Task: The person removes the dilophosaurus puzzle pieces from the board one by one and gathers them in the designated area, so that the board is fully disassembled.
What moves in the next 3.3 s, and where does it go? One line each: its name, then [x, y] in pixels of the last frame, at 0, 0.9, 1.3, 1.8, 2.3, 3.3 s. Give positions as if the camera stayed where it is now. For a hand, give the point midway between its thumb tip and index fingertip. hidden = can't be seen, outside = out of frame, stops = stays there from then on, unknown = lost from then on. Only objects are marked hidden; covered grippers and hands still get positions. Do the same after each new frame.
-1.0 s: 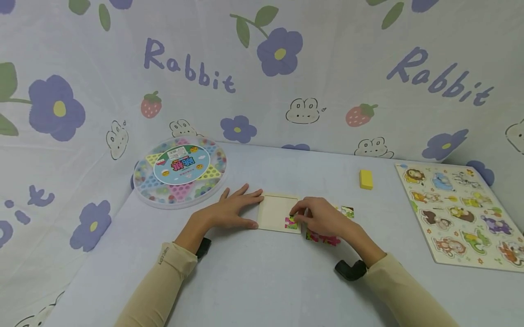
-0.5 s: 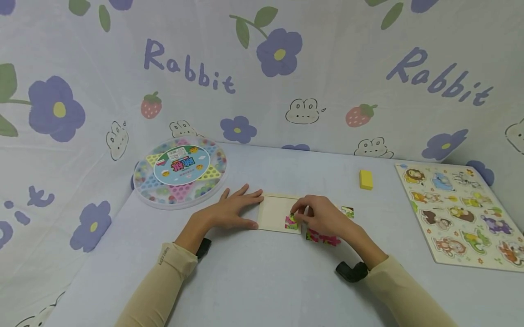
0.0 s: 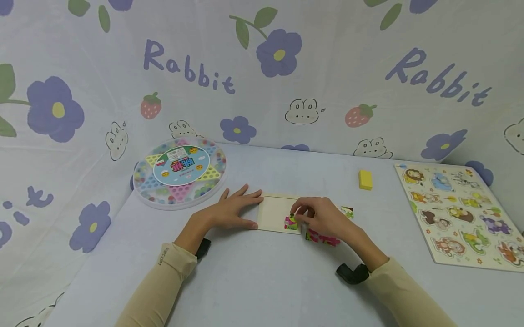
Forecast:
pink and green jigsaw piece: [291, 223] [320, 223] [339, 231] [348, 242] [347, 243] hidden
right hand: [295, 212] [320, 215] [339, 223] [346, 230] [345, 231] unknown

